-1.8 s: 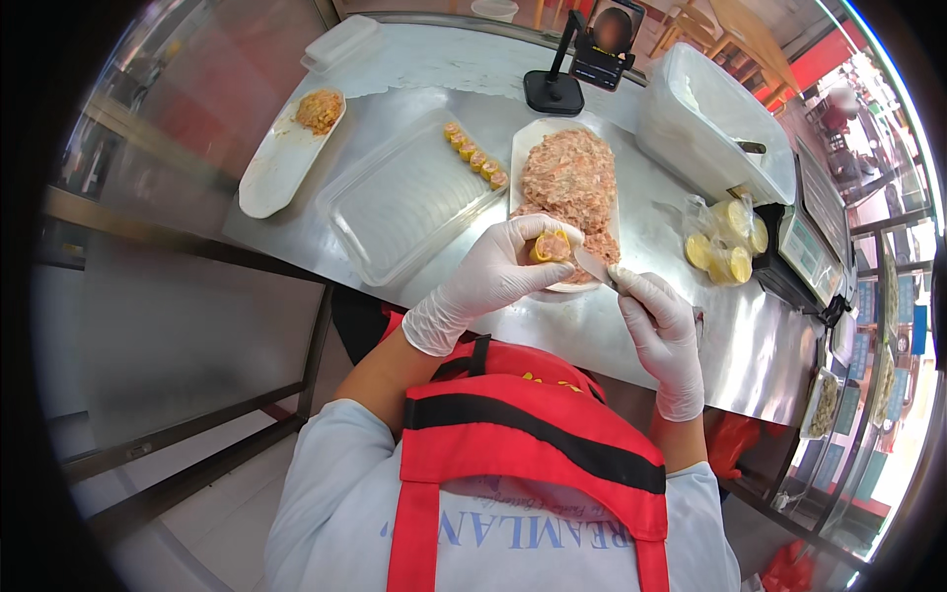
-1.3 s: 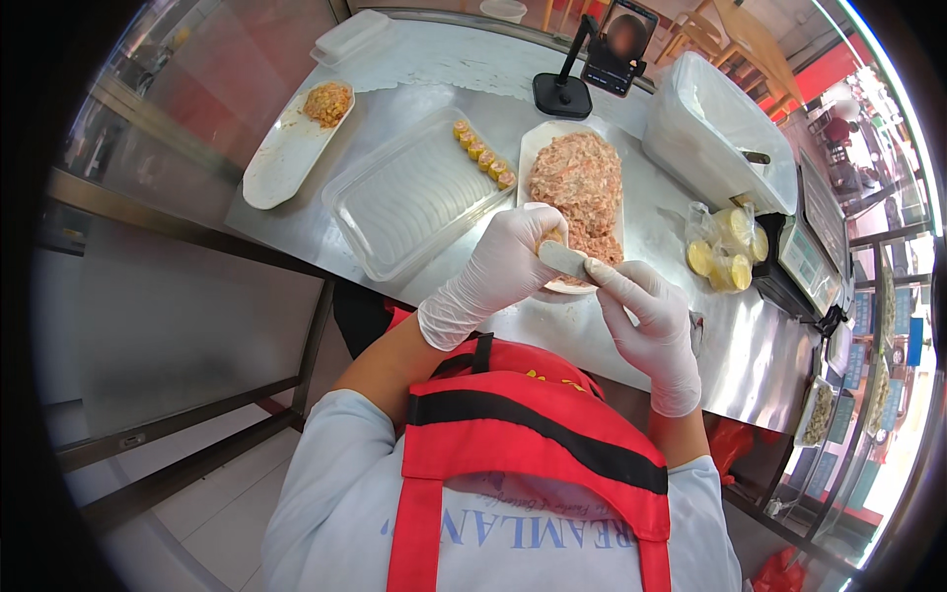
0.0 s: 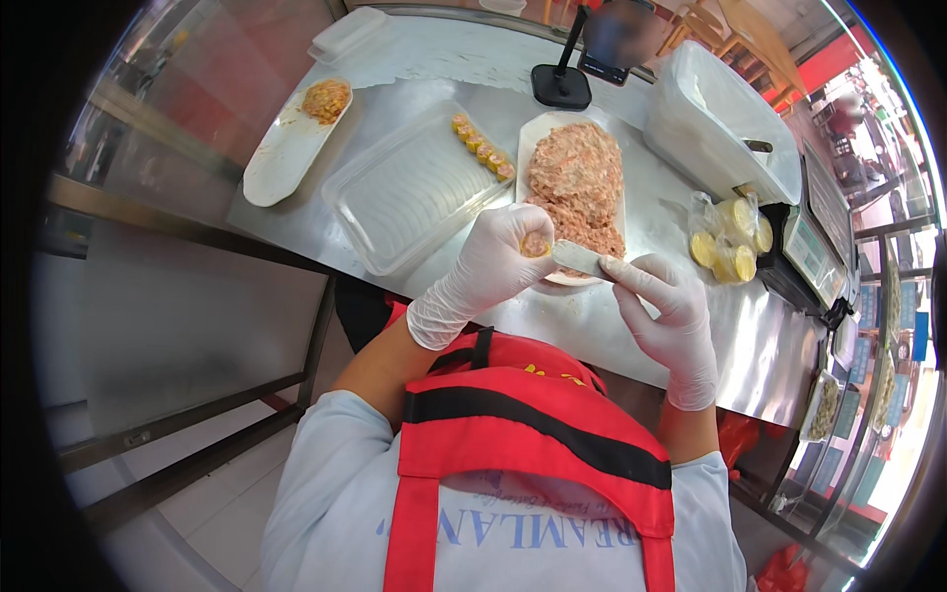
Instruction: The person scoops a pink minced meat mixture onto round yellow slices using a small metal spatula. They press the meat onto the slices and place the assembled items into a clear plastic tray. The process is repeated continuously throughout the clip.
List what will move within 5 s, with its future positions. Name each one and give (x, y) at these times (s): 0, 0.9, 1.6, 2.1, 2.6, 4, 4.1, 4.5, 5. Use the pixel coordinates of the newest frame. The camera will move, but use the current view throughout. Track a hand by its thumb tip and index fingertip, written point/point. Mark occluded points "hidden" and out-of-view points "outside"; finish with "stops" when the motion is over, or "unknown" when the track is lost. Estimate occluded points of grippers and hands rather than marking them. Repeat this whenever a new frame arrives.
small metal spatula: (592, 263) (578, 255) (610, 246) (580, 254) (574, 255) (551, 262) (546, 263) (591, 267) (588, 275)
yellow wrapper meat dumpling: (536, 244) (522, 243) (530, 225) (534, 240) (534, 241) (514, 254) (511, 254) (429, 193) (431, 126)
left hand: (563, 259)/(546, 248) (555, 250)/(548, 245) (545, 245)/(551, 214) (557, 252)/(547, 239) (557, 249)/(535, 243) (547, 270)/(538, 261) (542, 273)/(531, 264) (457, 200)/(452, 204) (438, 138)/(435, 126)
right hand: (617, 288)/(602, 262) (604, 283)/(592, 252) (624, 274)/(619, 245) (604, 285)/(595, 257) (590, 288)/(581, 260) (577, 286)/(563, 260) (574, 287)/(559, 263) (607, 287)/(597, 267) (605, 293)/(596, 274)

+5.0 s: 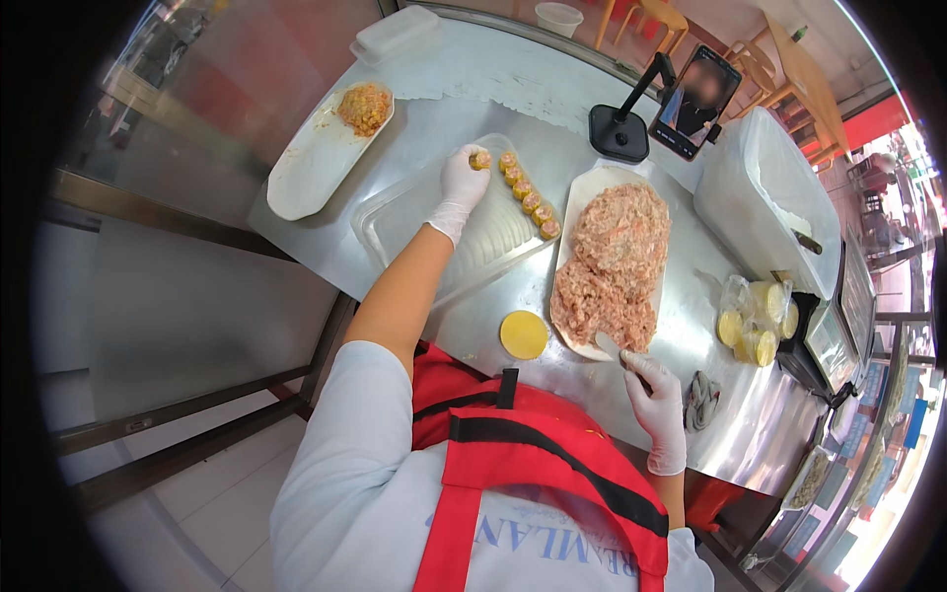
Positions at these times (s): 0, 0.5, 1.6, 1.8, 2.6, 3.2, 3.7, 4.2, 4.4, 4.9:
small metal spatula: (617, 354) (619, 351) (617, 351) (617, 349) (614, 348) (612, 368) (603, 370) (615, 367) (645, 357) (623, 345)
yellow wrapper meat dumpling: (479, 160) (491, 151) (498, 145) (498, 148) (514, 146) stops
yellow wrapper meat dumpling: (522, 334) (522, 334) (522, 334) (522, 334) (522, 334) (522, 334) (533, 327) (522, 309) (529, 326) (555, 355)
left hand: (484, 170)/(483, 155) (492, 161)/(489, 146) (504, 147)/(497, 145) (497, 148)/(494, 146) (507, 250)/(509, 240) (529, 333)/(526, 318) (533, 342)/(526, 334) (499, 286)/(512, 285) (517, 294)/(536, 295) (555, 330)/(562, 328)
right hand: (629, 374)/(625, 355) (632, 371)/(629, 353) (629, 373)/(627, 353) (630, 372)/(628, 354) (628, 371)/(626, 352) (623, 391)/(619, 374) (611, 389)/(609, 372) (622, 389)/(619, 370) (650, 382)/(648, 362) (628, 365)/(624, 346)

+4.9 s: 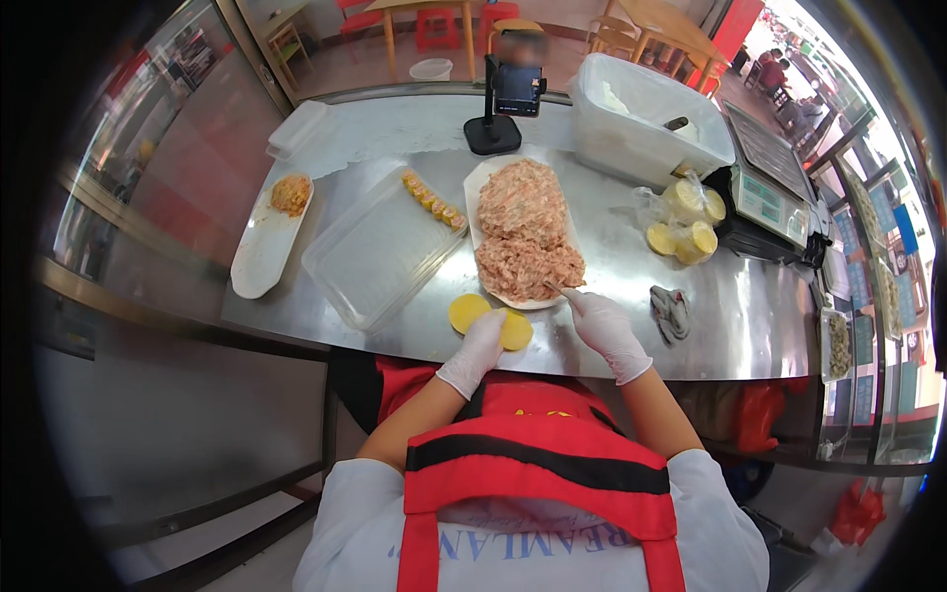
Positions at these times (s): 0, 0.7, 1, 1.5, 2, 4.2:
small metal spatula: (564, 292) (523, 326) (522, 306) (518, 321) (551, 306) (553, 323)
yellow wrapper meat dumpling: (512, 330) (505, 317) (508, 314) (501, 312) (525, 299) (552, 334)
left hand: (504, 311)/(512, 309) (492, 297)/(504, 295) (490, 288)/(505, 288) (484, 292)/(505, 291) (499, 300)/(502, 273) (548, 355)/(556, 332)
right hand: (577, 306)/(567, 294) (540, 337)/(529, 325) (544, 311)/(535, 305) (541, 336)/(528, 323) (579, 321)/(565, 311) (587, 321)/(580, 324)

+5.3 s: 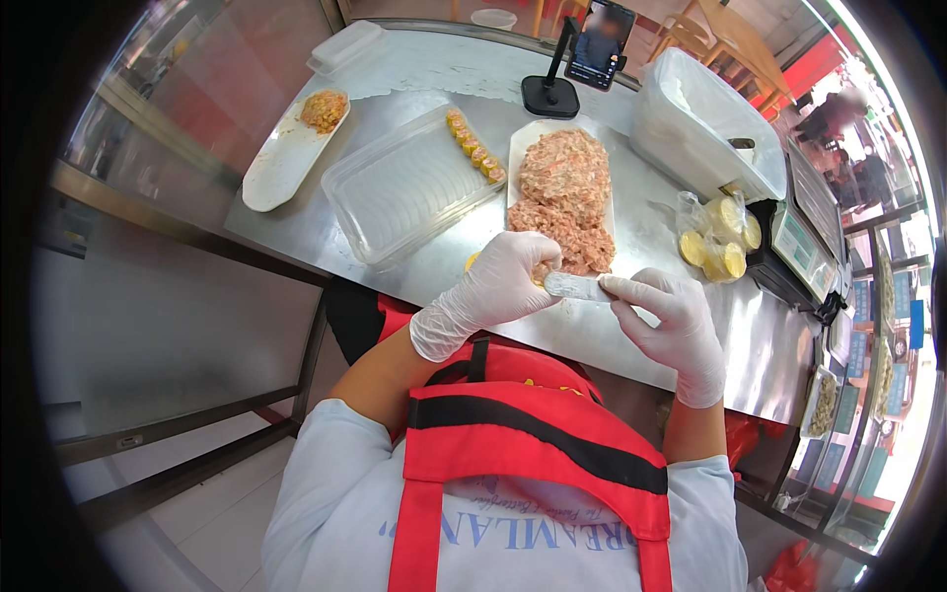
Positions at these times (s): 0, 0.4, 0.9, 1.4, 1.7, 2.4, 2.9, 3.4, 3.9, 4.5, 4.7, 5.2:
small metal spatula: (589, 289) (601, 297) (574, 289) (602, 289) (567, 302) (582, 304) (628, 297) (578, 273) (564, 276) (586, 265) (593, 274) (560, 277)
yellow wrapper meat dumpling: (542, 274) (531, 273) (526, 277) (530, 253) (535, 267) (534, 276) (513, 256) (523, 267) (529, 267) (526, 256) (528, 259) (522, 263)
left hand: (567, 292)/(544, 278) (555, 300)/(557, 270) (559, 296)/(555, 285) (549, 284)/(548, 227) (546, 291)/(553, 262) (562, 291)/(553, 279) (547, 271)/(540, 236) (557, 277)/(544, 265) (547, 276)/(537, 263) (538, 261)/(546, 235) (536, 268)/(546, 241) (551, 271)/(540, 262)
right hand: (621, 303)/(611, 286) (622, 313)/(618, 291) (603, 312)/(590, 285) (623, 316)/(609, 292) (602, 319)/(585, 301) (601, 313)/(581, 311) (627, 317)/(605, 321) (591, 303)/(587, 268) (575, 307)/(567, 274) (602, 300)/(594, 270) (601, 302)/(593, 272) (579, 305)/(572, 276)

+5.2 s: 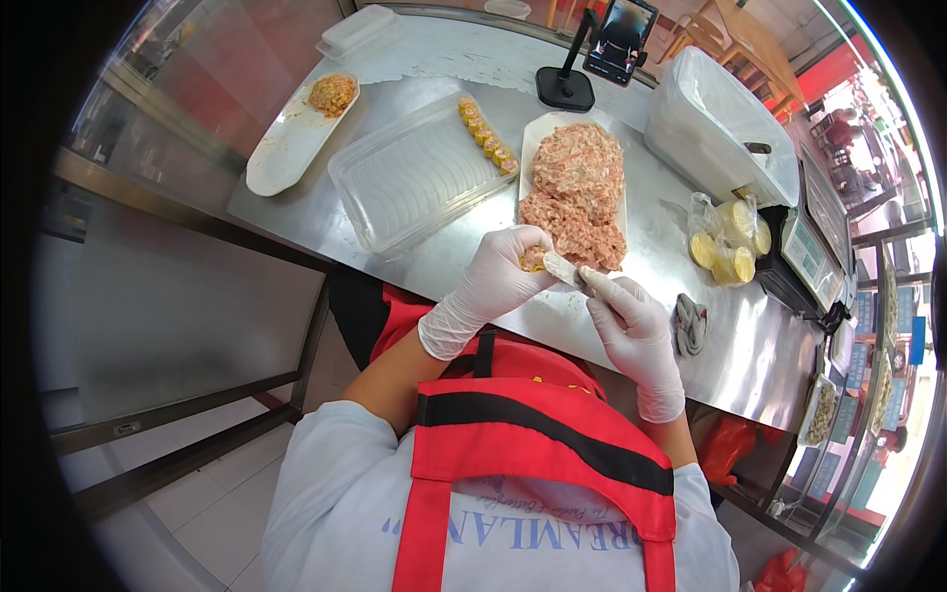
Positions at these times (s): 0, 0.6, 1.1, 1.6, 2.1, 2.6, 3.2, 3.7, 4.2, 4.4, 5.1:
small metal spatula: (573, 275) (569, 286) (583, 277) (569, 267) (567, 276) (596, 266) (571, 284) (590, 265) (560, 267) (550, 271) (598, 281)
yellow wrapper meat dumpling: (534, 259) (532, 256) (528, 255) (530, 253) (527, 257) (521, 253) (516, 250) (513, 235) (516, 249) (516, 258) (439, 124)
left hand: (563, 268)/(552, 258) (552, 265)/(538, 250) (559, 268)/(557, 258) (562, 262)/(540, 256) (559, 269)/(541, 255) (559, 268)/(559, 252) (544, 256)/(523, 253) (537, 253)/(536, 219) (550, 261)/(539, 254) (543, 272)/(528, 262) (447, 133)/(444, 122)
right hand: (591, 305)/(585, 275) (590, 307)/(582, 285) (600, 302)/(594, 276) (585, 294)/(579, 269) (591, 301)/(582, 277) (606, 296)/(604, 269) (587, 309)/(579, 284) (599, 295)/(592, 271) (581, 292)/(573, 268) (574, 293)/(563, 272) (611, 301)/(605, 281)

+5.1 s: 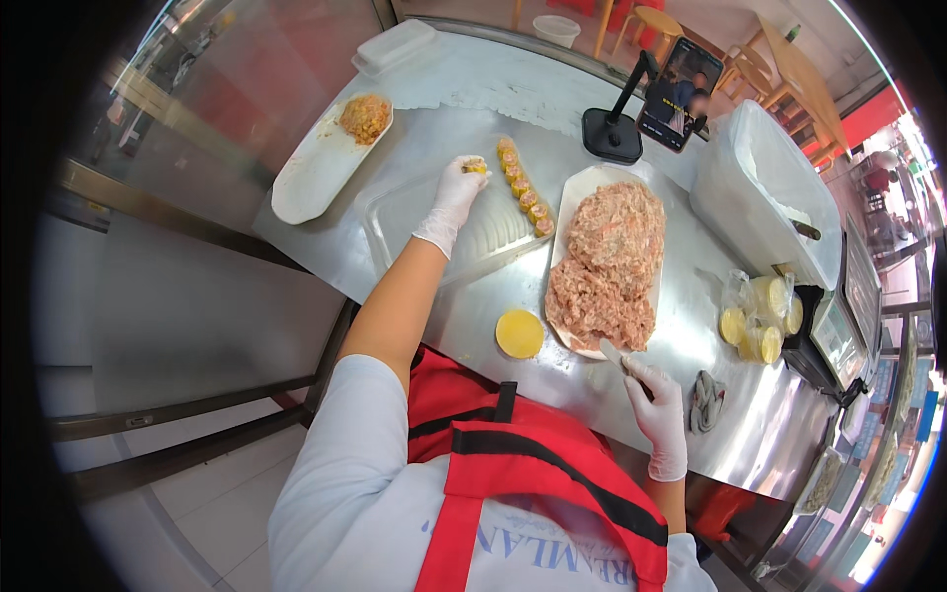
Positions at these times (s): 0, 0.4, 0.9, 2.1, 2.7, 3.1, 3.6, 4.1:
small metal spatula: (620, 360) (625, 353) (626, 362) (601, 364) (604, 372) (623, 363) (616, 346) (571, 348)
yellow wrapper meat dumpling: (475, 167) (506, 193) (529, 232) (534, 240) stops
round yellow wrapper: (519, 333) (519, 333) (519, 333) (519, 333) (527, 332) (531, 322) (551, 356) (554, 342)
left hand: (483, 175)/(481, 161) (506, 206)/(506, 189) (524, 238)/(526, 224) (527, 354)/(516, 338) (521, 321)/(518, 322) (503, 295)/(531, 293) (548, 336)/(554, 333) (547, 313)/(562, 317)
right hand: (630, 382)/(627, 361) (633, 374)/(632, 353) (635, 382)/(635, 362) (610, 384)/(609, 365) (614, 391)/(612, 373) (627, 385)/(625, 361) (624, 367)/(620, 357) (582, 371)/(578, 353)

